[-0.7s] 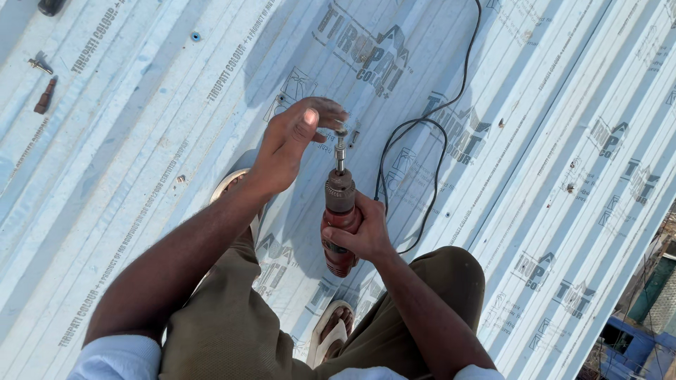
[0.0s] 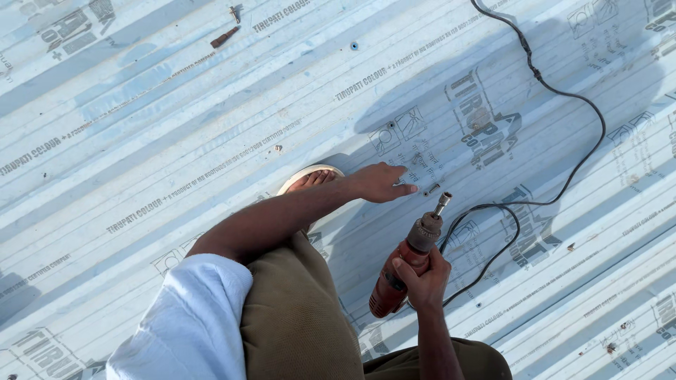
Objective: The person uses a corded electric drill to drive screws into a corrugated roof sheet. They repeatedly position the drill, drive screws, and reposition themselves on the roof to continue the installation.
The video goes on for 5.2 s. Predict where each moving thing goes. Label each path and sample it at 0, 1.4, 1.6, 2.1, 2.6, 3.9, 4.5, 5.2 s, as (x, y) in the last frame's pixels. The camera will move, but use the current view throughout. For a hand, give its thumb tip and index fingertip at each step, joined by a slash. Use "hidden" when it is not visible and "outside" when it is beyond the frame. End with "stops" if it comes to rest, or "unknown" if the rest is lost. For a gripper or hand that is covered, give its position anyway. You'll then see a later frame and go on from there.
red corded electric drill: (407, 266) (423, 182) (422, 197) (406, 218) (418, 231) outside outside outside
left hand: (420, 189)/(407, 175) (293, 149)/(265, 124) (246, 190)/(215, 167) (241, 211)/(217, 180) (232, 220)/(221, 176) unknown
right hand: (398, 260)/(409, 244) (397, 238)/(421, 219) (399, 241)/(421, 225) (392, 259)/(413, 240) (384, 300)/(414, 282) unknown

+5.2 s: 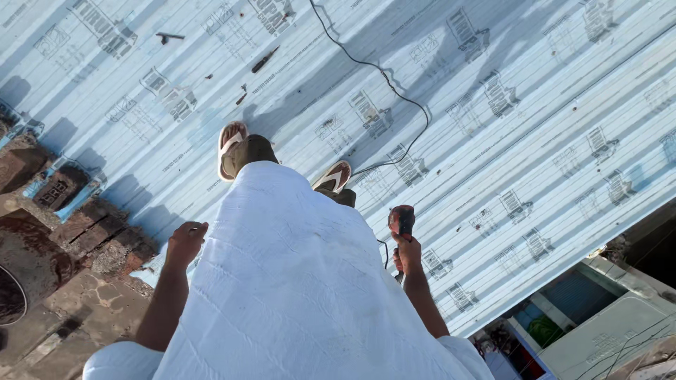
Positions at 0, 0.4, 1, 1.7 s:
red corded electric drill: (401, 224) (348, 197) (231, 120) outside
left hand: (207, 221)/(202, 223) (107, 152)/(109, 155) outside outside
right hand: (390, 230)/(397, 238) (332, 200)/(340, 211) (222, 125)/(227, 140) outside

